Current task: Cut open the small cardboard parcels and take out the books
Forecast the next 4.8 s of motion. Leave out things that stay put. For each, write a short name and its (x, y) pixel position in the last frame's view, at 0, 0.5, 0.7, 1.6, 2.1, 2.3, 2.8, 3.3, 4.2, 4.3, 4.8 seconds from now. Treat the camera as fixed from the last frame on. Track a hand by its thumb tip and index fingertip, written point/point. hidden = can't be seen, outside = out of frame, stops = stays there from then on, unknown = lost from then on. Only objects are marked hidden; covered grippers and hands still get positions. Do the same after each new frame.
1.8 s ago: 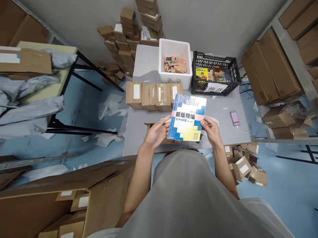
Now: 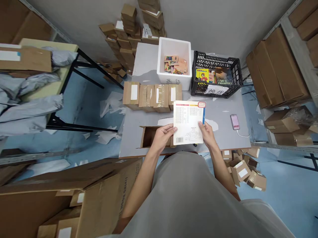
blue and white textbook: (189, 122) (185, 123) (182, 122) (188, 120) (180, 118) (186, 111) (187, 121) (184, 115) (187, 126) (186, 125) (184, 125)
left hand: (179, 129)/(180, 126) (175, 130)/(175, 126) (173, 128)/(173, 125) (174, 120)/(176, 121) (181, 122)/(180, 121) (189, 131)/(190, 126) (175, 125)/(176, 125) (181, 127)/(182, 124) (172, 124)/(172, 124) (170, 123)/(172, 124) (170, 123)/(172, 121)
right hand: (199, 121)/(193, 120) (196, 123)/(190, 122) (195, 120)/(191, 117) (198, 121)/(194, 123) (190, 119)/(189, 115) (182, 120)/(184, 119) (193, 120)/(191, 119) (178, 128)/(181, 121) (194, 124)/(195, 123) (195, 125)/(195, 123) (199, 122)/(196, 121)

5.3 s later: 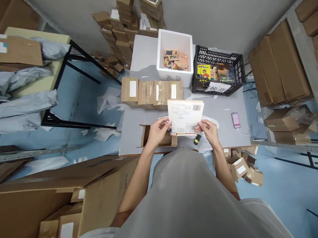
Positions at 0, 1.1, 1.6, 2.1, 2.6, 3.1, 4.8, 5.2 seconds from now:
blue and white textbook: (185, 117) (197, 118) (174, 114) (172, 116) (185, 124) (186, 122) (206, 72) (206, 72)
translucent white wrapping sheet: (188, 139) (188, 139) (188, 139) (188, 139) (188, 139) (188, 139) (188, 139) (194, 120)
left hand: (172, 121)/(171, 121) (194, 130)/(196, 123) (180, 120)/(181, 122) (178, 119)/(178, 117) (173, 122)/(170, 123) (173, 121)/(173, 118) (186, 102)/(183, 100) (193, 130)/(185, 123)

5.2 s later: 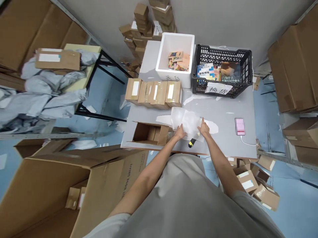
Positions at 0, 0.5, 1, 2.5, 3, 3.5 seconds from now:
translucent white wrapping sheet: (186, 122) (186, 122) (177, 132) (112, 148) (120, 145) (127, 139)
left hand: (189, 133)/(182, 124) (189, 127)/(189, 126) (177, 137)/(174, 138) (143, 146)/(145, 133) (148, 147)/(152, 138) (141, 142)/(145, 137)
right hand: (198, 127)/(203, 119) (193, 130)/(197, 123) (177, 139)/(179, 133) (146, 135)/(149, 136) (153, 152)/(152, 138) (145, 135)/(148, 132)

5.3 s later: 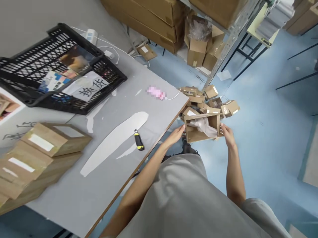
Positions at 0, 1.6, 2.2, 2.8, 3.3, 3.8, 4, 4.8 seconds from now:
small taped parcel with white labels: outside outside outside outside (45, 216) (55, 189) (66, 184) (104, 167)
left hand: (186, 124)/(189, 127) (56, 202)/(76, 188) outside (6, 205)/outside (61, 221)/(29, 235) (73, 190)/(41, 207) (81, 187)/(53, 201) (102, 187)/(85, 175)
right hand: (224, 121)/(219, 122) (82, 172)/(98, 164) (26, 203)/(50, 189) (24, 209)/(46, 197) (57, 192)/(70, 184) (73, 182)/(82, 177) (77, 179)/(85, 174) (115, 162)/(114, 153)

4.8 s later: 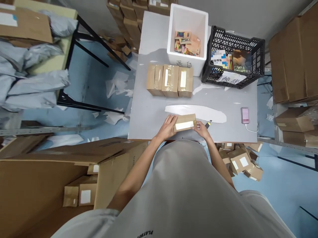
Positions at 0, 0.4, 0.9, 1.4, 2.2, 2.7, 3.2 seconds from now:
small taped parcel with white labels: (186, 123) (178, 122) (177, 128) (179, 128) stops
left hand: (174, 132)/(177, 116) (172, 132)/(165, 120) (169, 126)/(167, 125) unknown
right hand: (192, 127)/(194, 121) (189, 131)/(190, 123) (191, 124)/(190, 126) (194, 133)/(191, 132) (193, 128)/(192, 129) (195, 135)/(194, 131) (189, 135)/(189, 132)

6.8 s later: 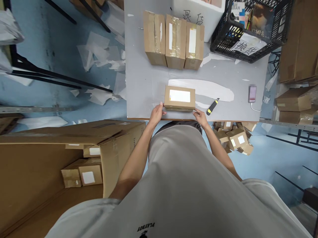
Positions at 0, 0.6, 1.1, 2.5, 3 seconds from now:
left hand: (162, 101)/(166, 106) (159, 100)/(160, 98) (159, 97)/(162, 101) (165, 91)/(165, 90) (165, 93)/(168, 101)
right hand: (192, 110)/(191, 107) (186, 104)/(188, 98) (184, 106)/(184, 99) (186, 94)/(183, 98) (200, 95)/(197, 99)

